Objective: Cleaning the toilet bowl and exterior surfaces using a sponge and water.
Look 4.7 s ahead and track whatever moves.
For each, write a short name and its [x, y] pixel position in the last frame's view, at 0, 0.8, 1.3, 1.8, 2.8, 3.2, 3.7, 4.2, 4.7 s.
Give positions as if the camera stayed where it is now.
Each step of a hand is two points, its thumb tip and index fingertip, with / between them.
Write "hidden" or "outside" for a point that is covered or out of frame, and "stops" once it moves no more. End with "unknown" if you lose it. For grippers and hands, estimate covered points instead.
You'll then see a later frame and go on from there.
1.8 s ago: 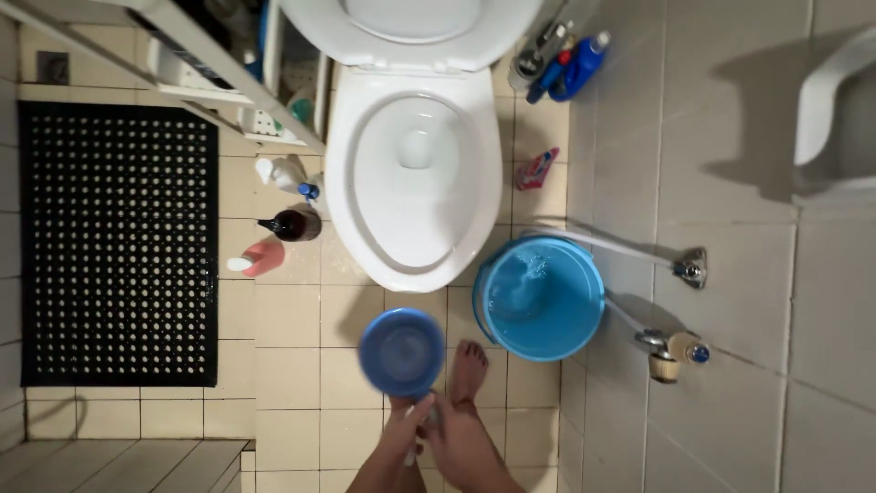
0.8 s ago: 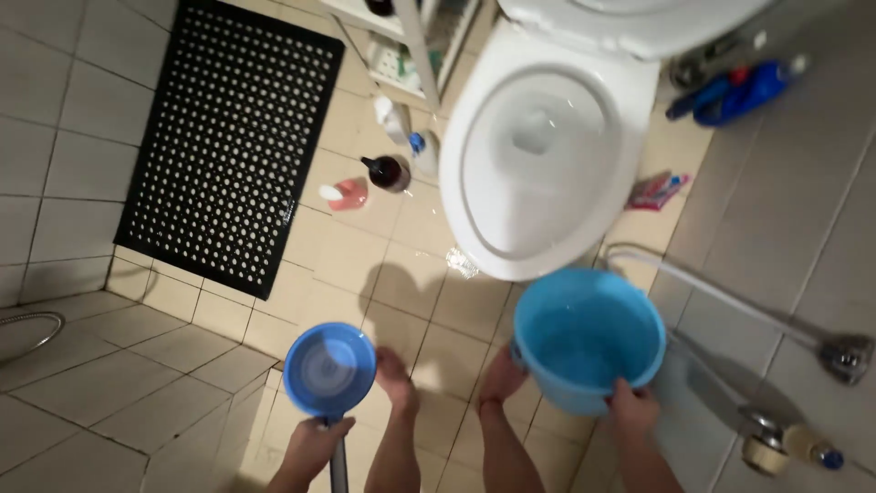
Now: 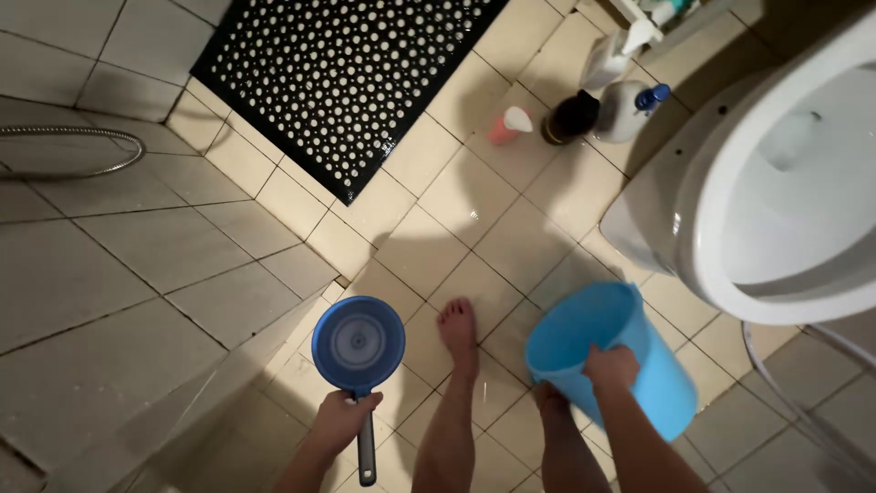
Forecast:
dark blue water dipper: [359, 346] [373, 340] [441, 339] [483, 341] [609, 354] [606, 339] [604, 337] [638, 367] [679, 420]
light blue bucket: [609, 356] [632, 380] [699, 412] [729, 431] stops
left hand: [376, 397]/[363, 407] [400, 401]/[385, 408] [482, 424]/[459, 414] [535, 442]/[507, 420] outside outside/[689, 492] outside/[675, 478] outside outside
right hand: [588, 344]/[598, 358] [649, 420]/[652, 433] [662, 467]/[663, 466] outside outside outside outside outside outside

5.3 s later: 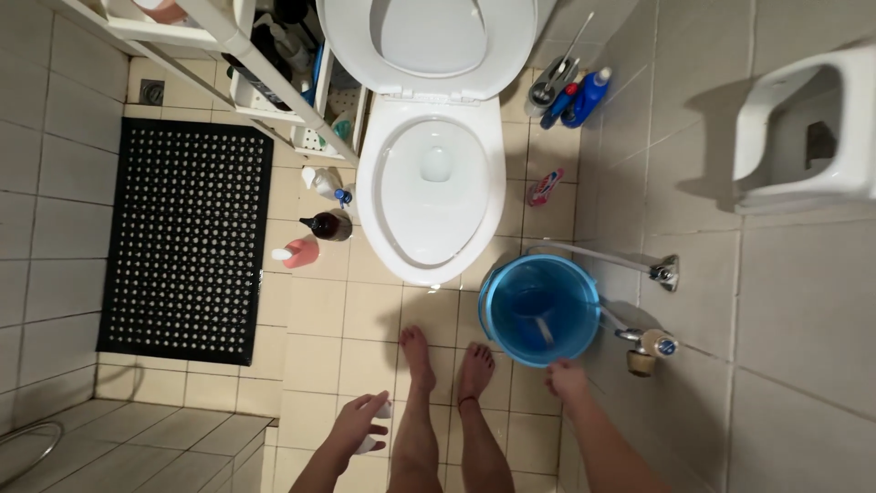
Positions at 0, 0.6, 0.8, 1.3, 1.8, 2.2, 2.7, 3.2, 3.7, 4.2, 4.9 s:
white sponge: [372, 426] [403, 390] [386, 375] [336, 334] [333, 283] [472, 160] outside outside outside outside outside
left hand: [387, 393]/[390, 405] [387, 357]/[410, 360] [370, 339]/[411, 341] [326, 340]/[338, 323] [282, 295]/[297, 290] [251, 285]/[268, 282] outside outside outside outside outside
right hand: [551, 360]/[551, 360] [417, 418]/[422, 359] [370, 420]/[368, 344] [313, 349]/[354, 289] [332, 276]/[332, 252] [472, 171]/[480, 173] outside outside outside outside outside

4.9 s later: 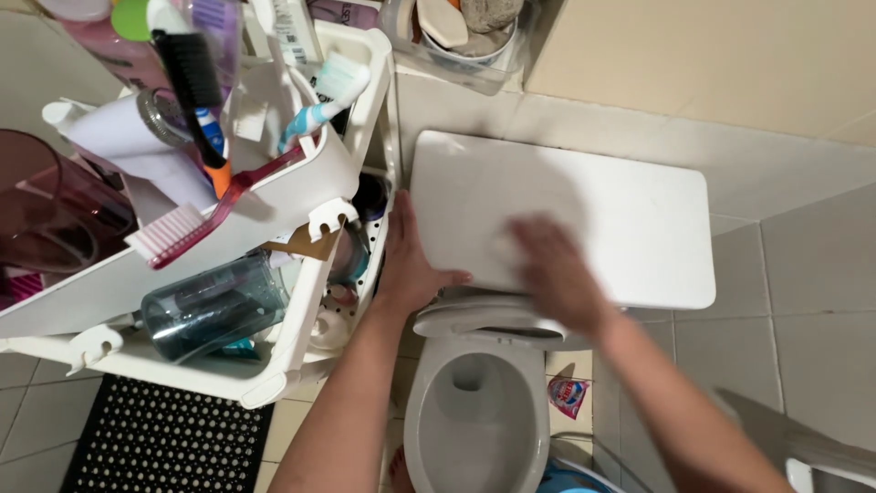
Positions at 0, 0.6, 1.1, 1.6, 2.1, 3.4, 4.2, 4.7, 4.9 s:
white sponge: [508, 246] [412, 131] [553, 165] [695, 199] [709, 284] [723, 297] [731, 289] [748, 275] [749, 279]
white toilet tank lid: [563, 219] [563, 219] [563, 219] [563, 219] [563, 219] [567, 228] [577, 228] [586, 224] [588, 231]
left hand: [469, 279]/[402, 191] [470, 281]/[406, 194] [474, 281]/[406, 195] [463, 283]/[407, 195] [458, 281]/[403, 195] [468, 304]/[437, 212] [451, 287]/[445, 216] [454, 280]/[440, 207] [453, 282]/[440, 209]
right hand: [525, 271]/[517, 225] [426, 145]/[423, 137] [504, 169]/[502, 151] [679, 211]/[696, 193] [687, 281]/[696, 282] [691, 285]/[713, 284] [699, 281]/[708, 278] [715, 267]/[719, 269] [715, 270]/[719, 275]

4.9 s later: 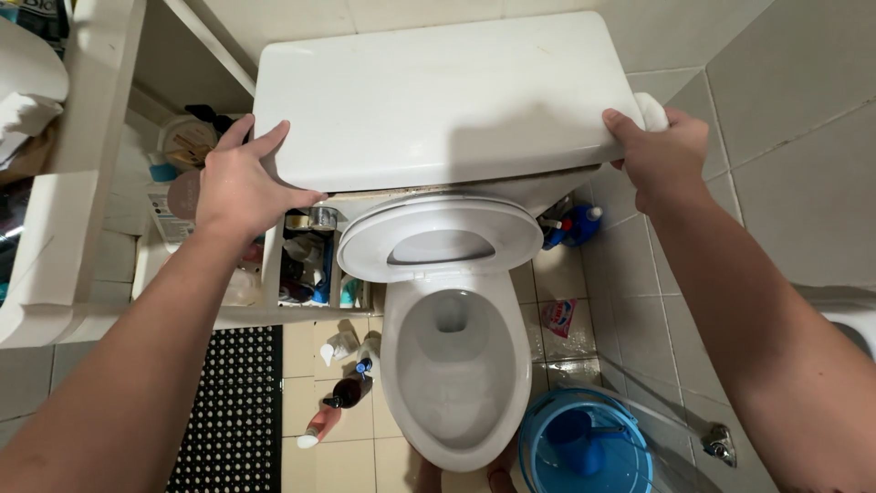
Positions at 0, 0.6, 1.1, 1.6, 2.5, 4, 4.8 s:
white sponge: [650, 112] [645, 122] [641, 135] [642, 142] [617, 210] [409, 234] [446, 236]
white toilet tank lid: [445, 104] [444, 106] [444, 112] [442, 114] [444, 125] stops
white toilet seat with cover: [439, 237] [439, 237] [439, 237] [439, 237] [456, 245] [451, 318] [444, 317]
left hand: [321, 204]/[283, 126] [329, 211]/[288, 136] [335, 218]/[295, 143] [337, 218]/[296, 144] [409, 251]/[405, 221] [405, 373]/[410, 344] [405, 375]/[407, 350]
right hand: [608, 112]/[622, 120] [603, 124]/[619, 123] [601, 137]/[615, 132] [609, 143]/[620, 138] [633, 193]/[614, 179] [415, 214]/[415, 205] [447, 218]/[454, 211]

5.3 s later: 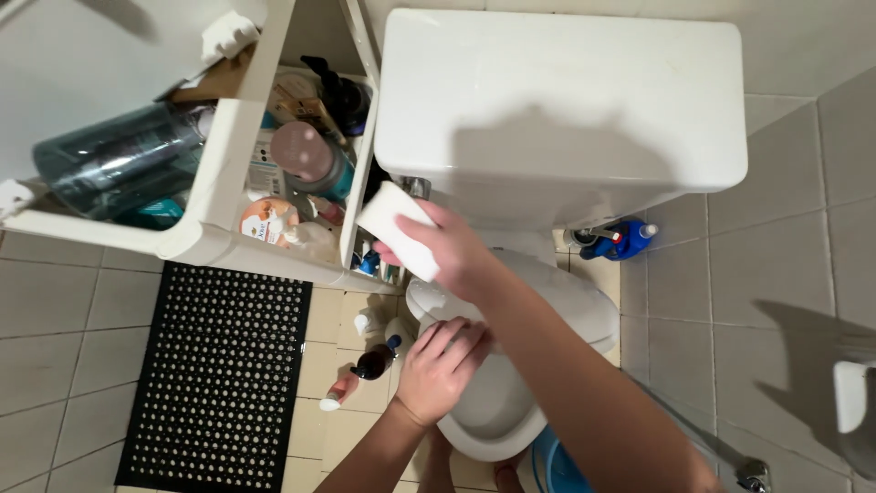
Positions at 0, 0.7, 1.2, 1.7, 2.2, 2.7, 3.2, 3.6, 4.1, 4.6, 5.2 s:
dark blue water dipper: [593, 459] [593, 459] [593, 459] [593, 459] [598, 452] [601, 453] [621, 472] outside outside outside [593, 475]
white sponge: [400, 229] [629, 359] [594, 406] [500, 469] [429, 475] outside outside outside outside outside outside
white toilet seat with cover: [509, 301] [514, 237] stops
left hand: [475, 356]/[487, 334] [464, 222]/[484, 197] [514, 354]/[492, 334] [475, 457]/[470, 452] [417, 467]/[412, 464] [411, 486]/[405, 481] outside outside outside outside outside
right hand: [400, 216]/[384, 212] [626, 356]/[603, 331] [583, 411]/[579, 396] [541, 474]/[539, 471] [627, 451]/[629, 445] [600, 479]/[601, 490] outside outside outside outside outside

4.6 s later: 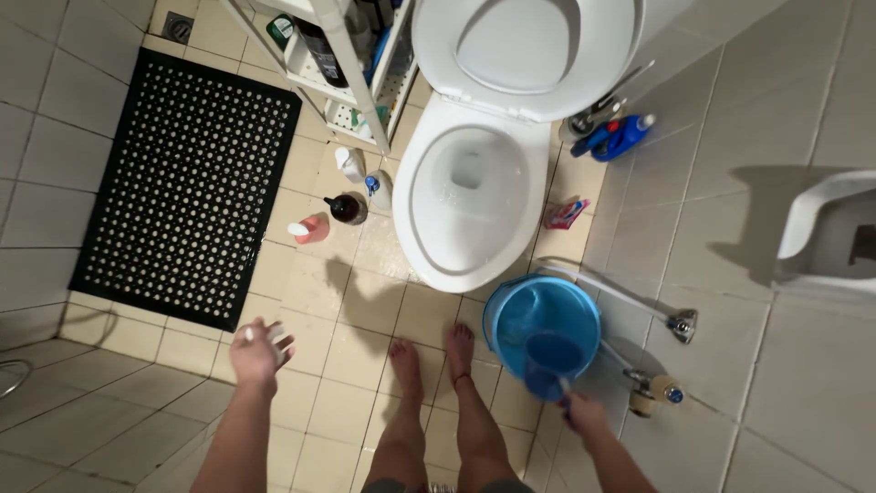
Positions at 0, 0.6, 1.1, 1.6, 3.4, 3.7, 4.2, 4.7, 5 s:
dark blue water dipper: [552, 364] [544, 321] stops
white sponge: [267, 342] [339, 364] [385, 365] [397, 364] [653, 3] outside stops
left hand: [259, 321]/[266, 323] [333, 353]/[338, 338] [383, 356]/[386, 342] [395, 353]/[395, 341] [362, 401]/[372, 393] unknown
right hand: [568, 390]/[559, 400] [642, 394]/[648, 376] [665, 382]/[666, 399] [673, 380]/[654, 377] outside/[706, 2] [500, 88]/[478, 104] [439, 261]/[441, 262] [614, 166]/[609, 159] [704, 77]/[714, 71]

